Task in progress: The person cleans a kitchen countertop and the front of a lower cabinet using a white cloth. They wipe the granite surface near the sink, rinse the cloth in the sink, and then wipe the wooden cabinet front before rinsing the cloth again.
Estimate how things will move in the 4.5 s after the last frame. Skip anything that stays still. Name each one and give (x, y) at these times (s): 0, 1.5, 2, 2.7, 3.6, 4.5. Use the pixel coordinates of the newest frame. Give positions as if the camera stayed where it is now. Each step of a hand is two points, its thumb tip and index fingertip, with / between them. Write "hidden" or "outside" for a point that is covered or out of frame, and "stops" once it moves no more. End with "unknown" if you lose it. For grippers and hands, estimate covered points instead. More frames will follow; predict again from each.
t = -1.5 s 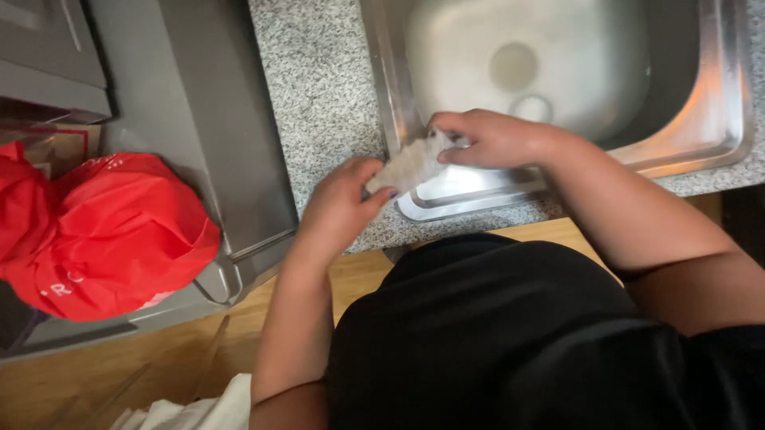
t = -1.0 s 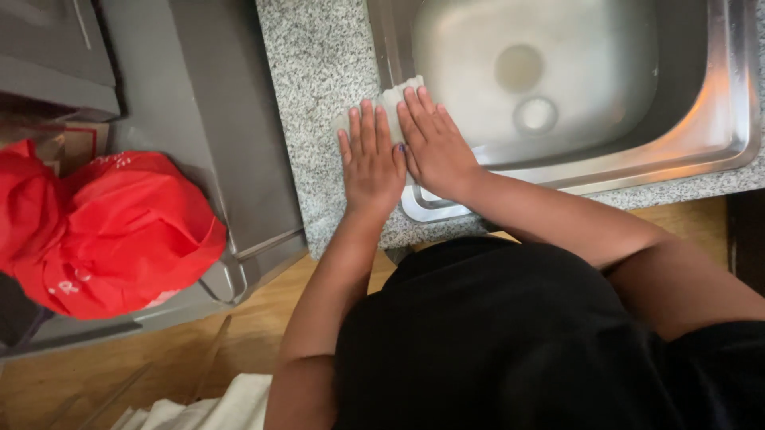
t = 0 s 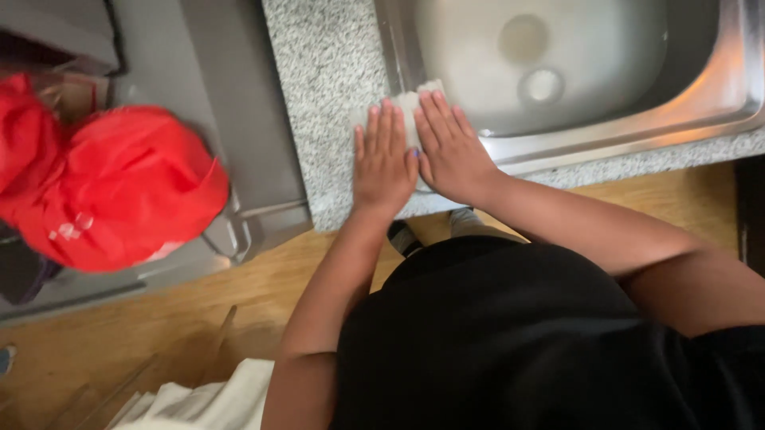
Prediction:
white cloth: (404, 123) (483, 150) (587, 132) (630, 134) (680, 101) (702, 63)
left hand: (414, 152)/(395, 109) (490, 174)/(479, 133) (582, 163)/(580, 118) (617, 168)/(622, 121) (660, 171)/(674, 102) (704, 127)/(690, 55)
right hand: (422, 155)/(421, 109) (491, 182)/(496, 132) (595, 166)/(608, 118) (629, 164)/(652, 124) (696, 125)/(702, 84) (712, 72)/(714, 25)

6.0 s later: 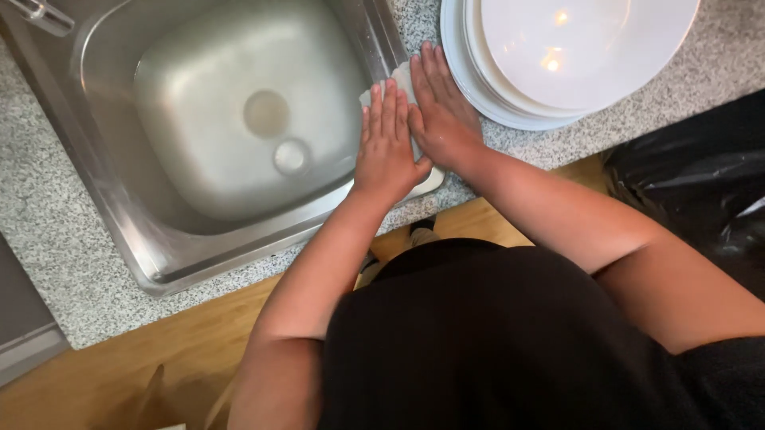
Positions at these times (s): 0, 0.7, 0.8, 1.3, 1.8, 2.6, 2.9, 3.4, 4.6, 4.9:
white cloth: (404, 100) outside outside outside outside outside outside outside (625, 104) (625, 104)
stack of white plates: (568, 42) (568, 42) (568, 42) (568, 42) (568, 42) (568, 42) (568, 42) (568, 42) (535, 20) (528, 28)
left hand: (430, 156)/(396, 89) (377, 37)/outside (369, 17)/outside outside outside outside outside (367, 17)/outside (440, 58)/(418, 48) (431, 54)/(407, 46)
right hand: (414, 107)/(418, 55) outside outside outside outside outside outside (371, 8)/outside (653, 14)/(615, 6) outside

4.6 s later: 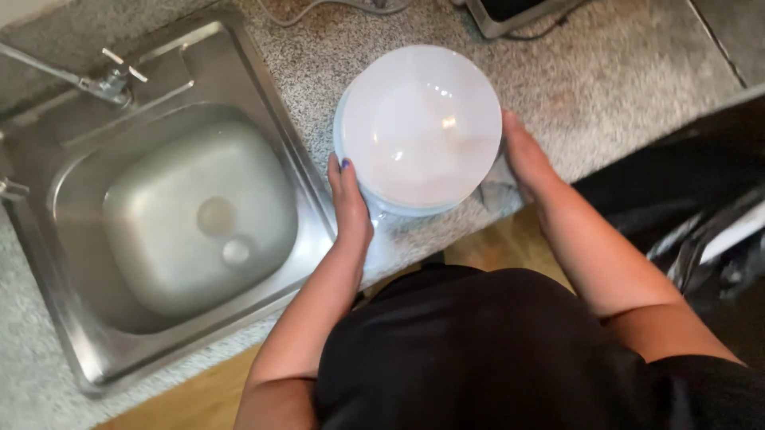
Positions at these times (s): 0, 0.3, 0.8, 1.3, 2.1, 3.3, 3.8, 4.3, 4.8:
white cloth: (498, 188) (498, 188) (498, 188) (498, 188) (420, 164) (413, 148) (403, 183) (451, 174) (501, 137)
stack of white plates: (418, 130) (409, 137) (339, 85) (322, 45) (314, 56) stops
left hand: (346, 166)/(335, 156) (335, 164)/(325, 157) (271, 122)/(269, 117) (254, 91)/(260, 85) (392, 170)/(391, 161) (387, 167)/(379, 132) (439, 212)/(423, 174) (498, 206)/(491, 171) (546, 159)/(544, 128)
right hand: (504, 118)/(482, 113) (469, 108)/(447, 100) (402, 64)/(392, 41) (399, 27)/(387, 18) (451, 156)/(430, 130) (387, 178)/(388, 128) (382, 221)/(364, 186) (443, 213)/(428, 174) (500, 164)/(483, 132)

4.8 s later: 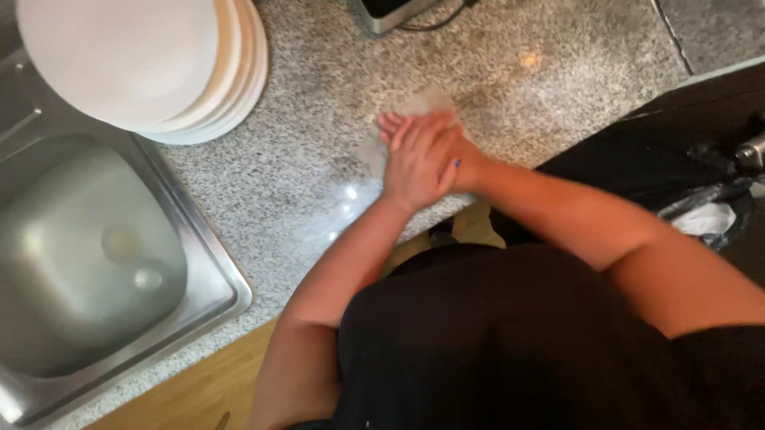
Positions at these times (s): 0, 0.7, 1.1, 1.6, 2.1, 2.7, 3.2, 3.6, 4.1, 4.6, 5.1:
white cloth: (410, 131) (400, 114) (435, 138) (422, 69) (432, 57) (487, 49) (588, 45) (545, 88) (431, 146) (389, 143) (467, 51)
left hand: (456, 160)/(454, 122) (438, 125)/(407, 80) (482, 166)/(439, 120) (466, 89)/(417, 52) (470, 78)/(424, 38) (528, 78)/(487, 31) (616, 81)/(605, 27) (562, 127)/(563, 69) (436, 192)/(436, 135) (393, 189)/(391, 129) (471, 90)/(470, 28)
right hand: (404, 168)/(383, 131) (403, 118)/(401, 67) (451, 154)/(447, 111) (435, 86)/(429, 51) (443, 74)/(436, 33) (504, 61)/(501, 19) (597, 60)/(620, 23) (548, 103)/(577, 66) (428, 168)/(448, 134) (382, 166)/(403, 128) (459, 67)/(482, 25)

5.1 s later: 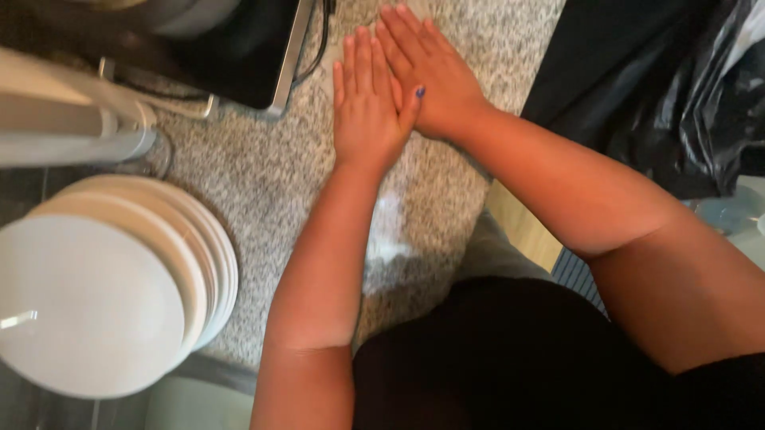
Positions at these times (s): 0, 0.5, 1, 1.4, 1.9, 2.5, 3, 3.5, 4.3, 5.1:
white cloth: (385, 54) outside outside outside (439, 127) (377, 238) (372, 242) (385, 266) (355, 350) outside
left hand: (419, 89)/(372, 37) outside outside (526, 11)/outside (468, 165)/(432, 112) (404, 268)/(362, 231) (358, 266)/(353, 251) (409, 293)/(403, 282) (358, 347)/(342, 351) outside
right hand: (392, 80)/(381, 26) outside outside outside (448, 149)/(444, 101) (384, 246)/(361, 218) (396, 236)/(383, 206) (354, 225)/(334, 211) (300, 314)/(307, 331) outside

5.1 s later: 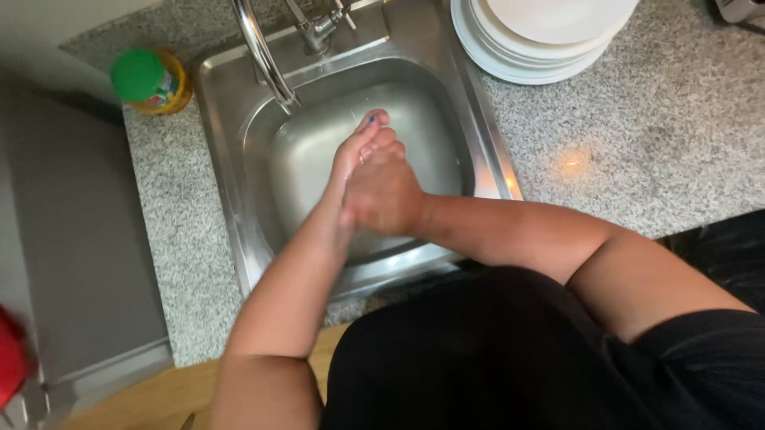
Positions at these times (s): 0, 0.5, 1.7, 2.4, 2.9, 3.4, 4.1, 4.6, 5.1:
white cloth: (368, 155) hidden (363, 129) (370, 134) (378, 141) (394, 121) (355, 140) (359, 143) (391, 141)
left hand: (371, 120)/(378, 120) (394, 135)/(395, 142) (327, 114)/(329, 106) (354, 144)/(337, 121) (356, 141)/(355, 135) (346, 138)/(340, 130) (336, 135)/(331, 118) (343, 149)/(332, 138) (343, 171)/(361, 157)
right hand: (344, 219)/(350, 214) (332, 227)/(353, 210) (404, 130)/(383, 146) (376, 120)/(346, 112) (394, 98)/(380, 109) (405, 88)/(400, 87) (391, 159)/(381, 145) (399, 140)/(383, 133) (422, 122)/(414, 112)

